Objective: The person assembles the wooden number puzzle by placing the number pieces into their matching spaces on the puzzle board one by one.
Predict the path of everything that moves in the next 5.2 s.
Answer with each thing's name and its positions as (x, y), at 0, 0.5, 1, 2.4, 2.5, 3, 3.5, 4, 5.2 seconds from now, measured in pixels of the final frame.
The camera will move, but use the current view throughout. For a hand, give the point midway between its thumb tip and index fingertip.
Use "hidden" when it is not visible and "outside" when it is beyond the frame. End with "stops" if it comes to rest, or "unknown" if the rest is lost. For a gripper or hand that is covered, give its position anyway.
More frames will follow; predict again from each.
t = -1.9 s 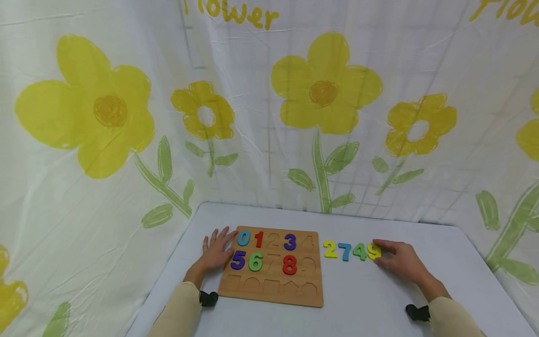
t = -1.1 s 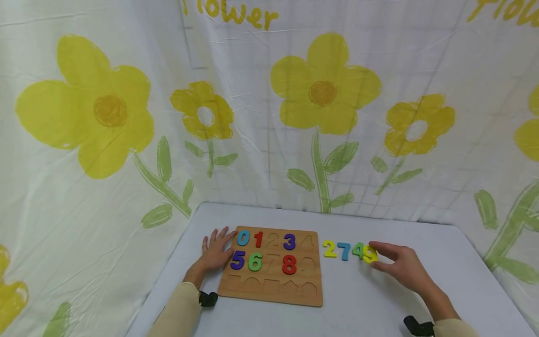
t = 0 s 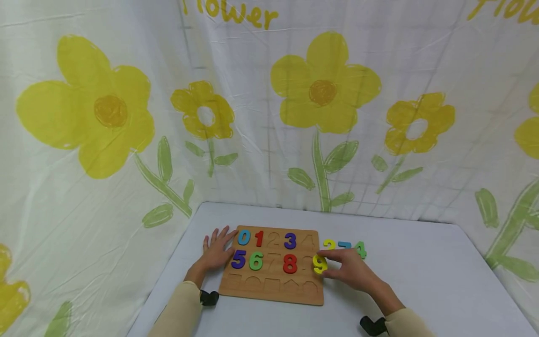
right hand: (316, 265) (307, 264) (303, 266) (342, 256) (346, 255) (359, 253) (360, 249) (357, 249) (355, 246)

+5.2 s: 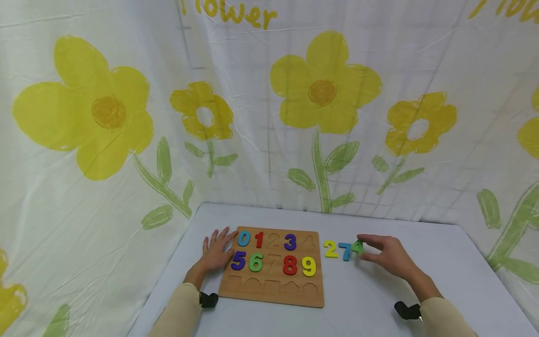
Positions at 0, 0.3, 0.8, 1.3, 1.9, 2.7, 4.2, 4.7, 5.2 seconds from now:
green number 4 piece: (357, 247) (349, 245) (332, 242) (318, 239) (309, 243) stops
right hand: (355, 247) (347, 246) (329, 242) (315, 239) (305, 242) (303, 244) (345, 249) (357, 253) (355, 253)

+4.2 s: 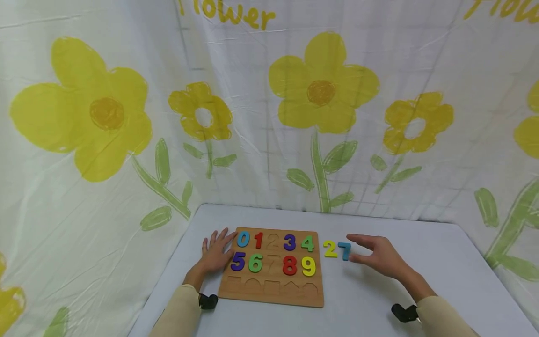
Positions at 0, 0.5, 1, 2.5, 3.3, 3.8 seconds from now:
right hand: (344, 248) (356, 251) (355, 252) (341, 251) (345, 249) (337, 249)

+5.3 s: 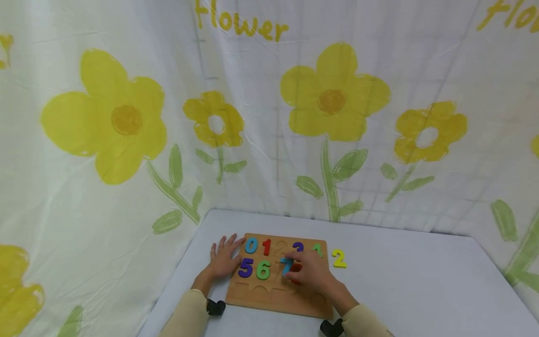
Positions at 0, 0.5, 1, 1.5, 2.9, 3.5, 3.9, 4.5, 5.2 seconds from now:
right hand: (280, 267) (271, 273) (273, 271) (296, 259) (357, 258) (341, 258) (336, 258) (335, 259) (336, 251)

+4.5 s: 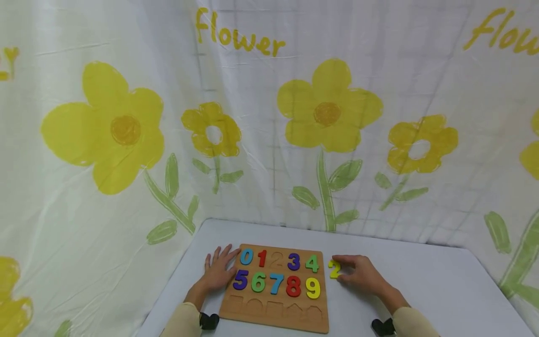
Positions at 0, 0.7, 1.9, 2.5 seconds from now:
yellow number 2 piece: (335, 269) (334, 262) (285, 249) (276, 257)
right hand: (331, 270) (332, 262) (283, 249) (273, 256)

